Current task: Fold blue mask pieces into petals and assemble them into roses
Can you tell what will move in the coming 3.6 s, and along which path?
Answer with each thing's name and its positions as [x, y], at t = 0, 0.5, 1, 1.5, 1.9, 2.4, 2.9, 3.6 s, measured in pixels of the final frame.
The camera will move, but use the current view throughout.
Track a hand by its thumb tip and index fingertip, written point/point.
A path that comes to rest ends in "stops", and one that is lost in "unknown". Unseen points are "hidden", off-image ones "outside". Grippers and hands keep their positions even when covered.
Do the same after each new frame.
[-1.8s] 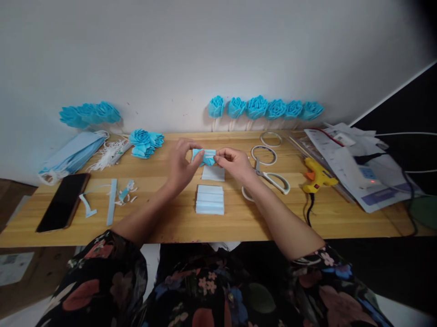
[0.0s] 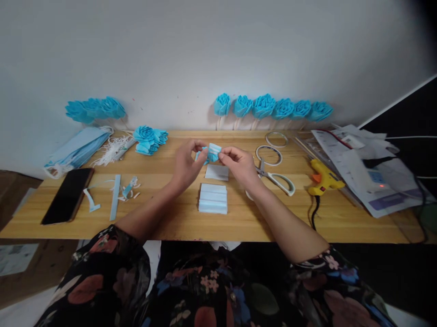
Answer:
left hand: [209, 150]/[208, 149] [215, 157]/[208, 161] [213, 156]/[207, 161] [204, 146]/[203, 151] [212, 155]/[213, 156] [214, 157]/[215, 158] [212, 157]/[213, 161] [119, 178]/[117, 183]

